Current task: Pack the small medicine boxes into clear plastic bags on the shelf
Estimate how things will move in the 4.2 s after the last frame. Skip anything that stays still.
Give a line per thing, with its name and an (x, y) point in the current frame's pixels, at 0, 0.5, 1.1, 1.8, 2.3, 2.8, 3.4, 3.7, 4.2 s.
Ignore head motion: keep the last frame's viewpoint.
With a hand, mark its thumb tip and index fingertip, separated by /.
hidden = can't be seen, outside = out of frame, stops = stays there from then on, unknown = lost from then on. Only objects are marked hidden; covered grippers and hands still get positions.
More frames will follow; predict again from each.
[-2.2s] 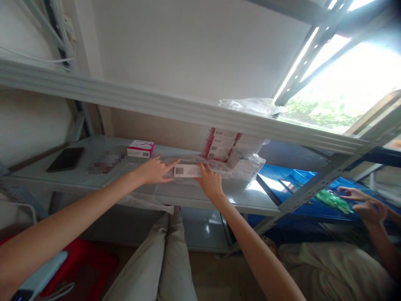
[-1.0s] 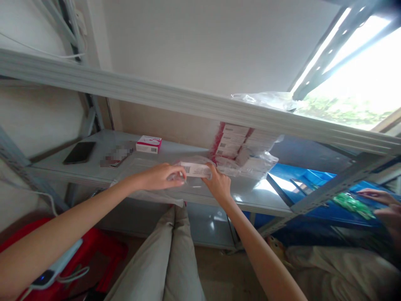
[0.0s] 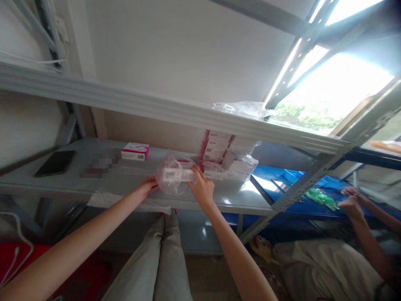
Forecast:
pink and white medicine box: (179, 173) (176, 182) (177, 188) (179, 187) (178, 186) (180, 185) (190, 186) (190, 191) (186, 190)
clear plastic bag: (174, 174) (173, 178) (178, 185) (178, 183) (174, 180) (173, 179) (186, 187) (186, 190) (184, 186)
left hand: (161, 184)/(159, 181) (158, 181)/(157, 183) (186, 179)/(188, 166) (171, 162)/(171, 163) (164, 160)/(162, 160) (160, 155)/(158, 159) (172, 178)/(173, 160) (155, 197)/(163, 180) (182, 204)/(182, 190)
right hand: (191, 180)/(190, 169) (191, 188)/(187, 177) (190, 198)/(183, 184) (206, 173)/(204, 179) (192, 165)/(188, 159) (196, 155)/(195, 150) (210, 179)/(204, 174) (206, 199)/(202, 193) (205, 199)/(202, 195)

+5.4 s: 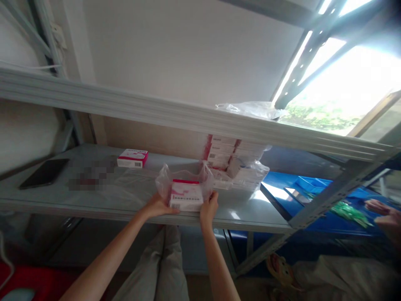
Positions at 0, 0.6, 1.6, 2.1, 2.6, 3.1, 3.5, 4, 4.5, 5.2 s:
left hand: (178, 213)/(178, 194) (177, 206)/(178, 193) (175, 198)/(176, 196) (172, 198)/(168, 183) unknown
right hand: (210, 193)/(208, 193) (208, 193)/(204, 193) (207, 185)/(201, 186) (213, 196)/(212, 191) (194, 168)/(201, 161) (198, 161)/(196, 168) (204, 153)/(202, 160) (190, 164)/(190, 164) (190, 179)/(190, 173) (181, 177)/(178, 178)

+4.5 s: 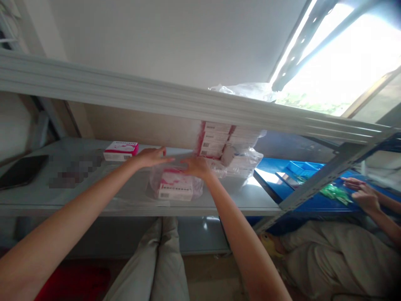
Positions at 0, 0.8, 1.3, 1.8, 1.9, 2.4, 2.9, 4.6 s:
left hand: (165, 160)/(163, 159) (163, 157)/(162, 159) (166, 163)/(168, 167) (163, 163)/(165, 166) (162, 162)/(164, 165) (163, 168)/(162, 160) (151, 158)/(155, 154) (172, 159)/(173, 162)
right hand: (183, 169)/(183, 164) (173, 168)/(170, 169) unknown

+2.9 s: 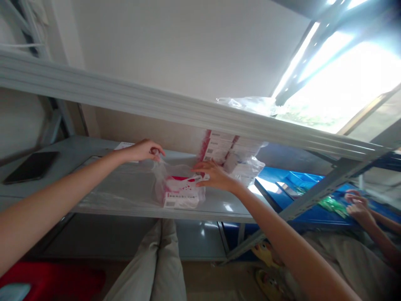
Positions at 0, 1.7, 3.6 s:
left hand: (161, 160)/(164, 157) (180, 162)/(181, 165) unknown
right hand: (195, 187)/(190, 172) (186, 164)/(177, 165) (190, 176)/(180, 173)

